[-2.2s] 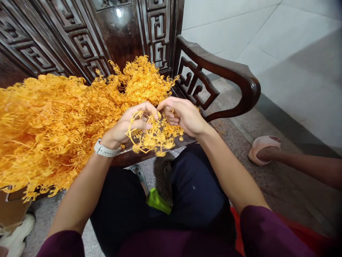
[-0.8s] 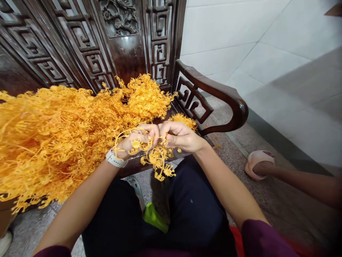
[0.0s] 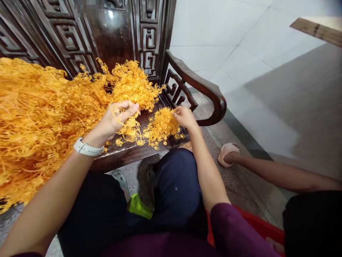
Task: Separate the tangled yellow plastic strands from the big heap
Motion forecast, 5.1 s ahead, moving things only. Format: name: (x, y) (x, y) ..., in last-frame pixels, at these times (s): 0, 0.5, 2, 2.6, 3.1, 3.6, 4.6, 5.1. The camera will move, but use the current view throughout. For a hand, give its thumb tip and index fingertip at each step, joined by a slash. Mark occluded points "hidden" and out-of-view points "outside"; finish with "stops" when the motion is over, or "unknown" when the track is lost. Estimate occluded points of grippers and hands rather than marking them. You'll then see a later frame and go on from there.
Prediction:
yellow plastic branched strand: (128, 126) (133, 131) (140, 123) (141, 122) (154, 131) (152, 134) (134, 120) (127, 122)
left hand: (141, 106)/(135, 116) (148, 115)/(140, 124) (152, 121)/(144, 122) (147, 110)/(145, 120) (157, 128)/(156, 125) (158, 130)/(159, 130) (138, 111)/(138, 116) (135, 100)/(135, 110)
right hand: (173, 114)/(174, 114) (175, 106)/(176, 108) (157, 103)/(157, 108) (163, 103)/(167, 105) (165, 107)/(168, 106) (179, 99)/(180, 102) (162, 98)/(162, 109) (162, 109)/(158, 103)

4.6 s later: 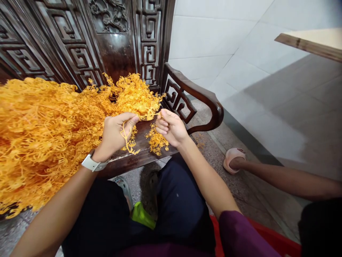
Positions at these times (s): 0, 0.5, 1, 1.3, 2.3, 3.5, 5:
yellow plastic branched strand: (136, 127) (130, 129) (138, 140) (134, 137) (106, 124) (119, 129) (143, 129)
left hand: (139, 119)/(140, 123) (137, 110)/(137, 118) (146, 114)/(147, 122) (139, 107)/(142, 116) (88, 91)/(88, 102) (120, 98)/(122, 110) (147, 135)/(145, 116)
right hand: (161, 107)/(162, 116) (162, 116)/(158, 111) (151, 116)/(147, 117) (151, 115)/(151, 121) (155, 130)/(160, 135) (173, 114)/(175, 118) (153, 117)/(154, 118)

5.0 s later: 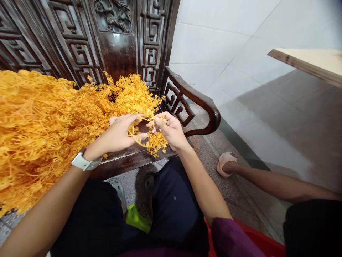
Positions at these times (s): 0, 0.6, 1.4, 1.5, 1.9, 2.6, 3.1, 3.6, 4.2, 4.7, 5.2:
yellow plastic branched strand: (143, 130) (138, 137) (130, 186) (127, 177) (143, 138) (143, 139) (144, 141) (143, 139) (148, 151) (143, 138) (137, 141)
left hand: (147, 136)/(146, 118) (150, 128)/(144, 128) (130, 159)/(125, 166) (142, 153)/(139, 155) (152, 138)/(149, 137) (153, 134)/(151, 135) (156, 135)/(152, 136) (150, 133)/(145, 131) (158, 146)/(151, 150) (156, 131)/(151, 134) (149, 123)/(146, 128)
right hand: (155, 118)/(155, 120) (149, 124)/(151, 125) (199, 158)/(197, 161) (191, 141)/(193, 143) (155, 129)/(150, 126) (155, 126)/(149, 127) (157, 127)/(157, 132) (153, 134)/(154, 135) (165, 134)/(167, 135) (169, 116)/(170, 114) (180, 123)/(179, 120)

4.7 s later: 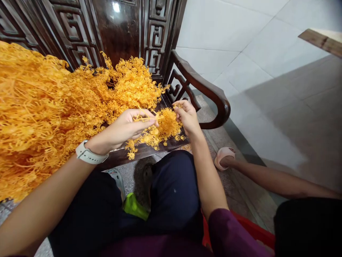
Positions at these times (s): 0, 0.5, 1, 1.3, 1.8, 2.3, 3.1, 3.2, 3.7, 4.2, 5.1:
yellow plastic branched strand: (145, 131) (139, 133) (130, 116) (127, 124) (130, 113) (140, 113) (147, 121) (147, 124) (143, 126) (137, 136) (140, 136)
left hand: (161, 123)/(154, 126) (153, 114)/(149, 119) (130, 87)/(134, 94) (107, 78)/(113, 88) (111, 92)/(106, 88) (133, 119)/(136, 103) (143, 121)/(146, 98) (143, 123)/(150, 112) (154, 123)/(148, 129) (150, 122)/(141, 133) (147, 128)/(148, 129)
right hand: (174, 107)/(174, 105) (183, 115)/(182, 112) (185, 105)/(181, 106) (139, 132)/(137, 113) (160, 114)/(165, 112) (165, 108)/(174, 108) (150, 123)/(159, 113) (151, 126)/(159, 115) (160, 114)/(167, 111) (184, 113)/(180, 109) (181, 121)/(182, 120)

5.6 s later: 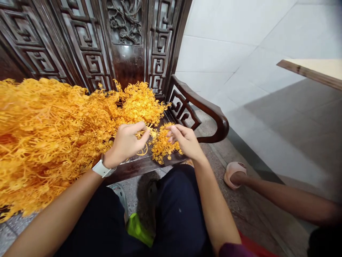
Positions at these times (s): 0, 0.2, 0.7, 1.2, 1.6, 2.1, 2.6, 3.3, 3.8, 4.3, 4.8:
yellow plastic branched strand: (145, 141) (149, 141) (150, 146) (150, 159) (127, 146) (153, 153) (154, 155) (155, 155) (160, 147) (144, 159) (165, 159)
left hand: (147, 130)/(146, 135) (151, 132)/(148, 137) (162, 135)/(162, 143) (172, 149)/(167, 157) (135, 117)/(138, 129) (159, 152)/(158, 156) (160, 149)/(154, 156) (165, 150)/(153, 157) (159, 147)/(154, 156) (167, 175)/(174, 182) (167, 153)/(166, 155)
right hand: (169, 126)/(164, 130) (153, 133)/(154, 135) (168, 132)/(167, 134) (182, 148)/(180, 152) (200, 138)/(195, 137) (164, 134)/(159, 133) (157, 139)/(164, 146) (169, 129)/(168, 138) (167, 124)/(166, 134) (187, 111)/(188, 123) (185, 128)/(185, 130)

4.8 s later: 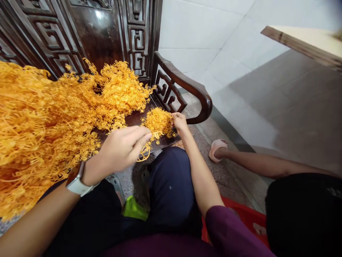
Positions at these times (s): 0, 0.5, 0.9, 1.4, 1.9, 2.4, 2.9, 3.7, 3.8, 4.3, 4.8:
yellow plastic branched strand: (147, 145) (130, 134) (135, 127) (131, 128) (125, 123) (134, 131) (139, 130) (138, 144) (133, 150) (123, 124) (128, 132)
left hand: (148, 138)/(148, 141) (135, 116)/(138, 123) (131, 109)/(136, 114) (132, 109)/(133, 113) (120, 99)/(121, 104) (140, 115)/(141, 119) (141, 118)/(142, 124) (151, 132)/(146, 142) (145, 132)/(141, 142) (122, 103)/(127, 109) (132, 108)/(137, 111)
right hand: (171, 113)/(171, 114) (171, 114)/(172, 113) (166, 115)/(165, 114) (145, 118)/(146, 121) (148, 125)/(153, 129) (141, 128)/(138, 122) (146, 120)/(148, 119) (153, 130)/(152, 130) (161, 129)/(161, 129) (172, 122)/(174, 120) (170, 124)/(171, 127)

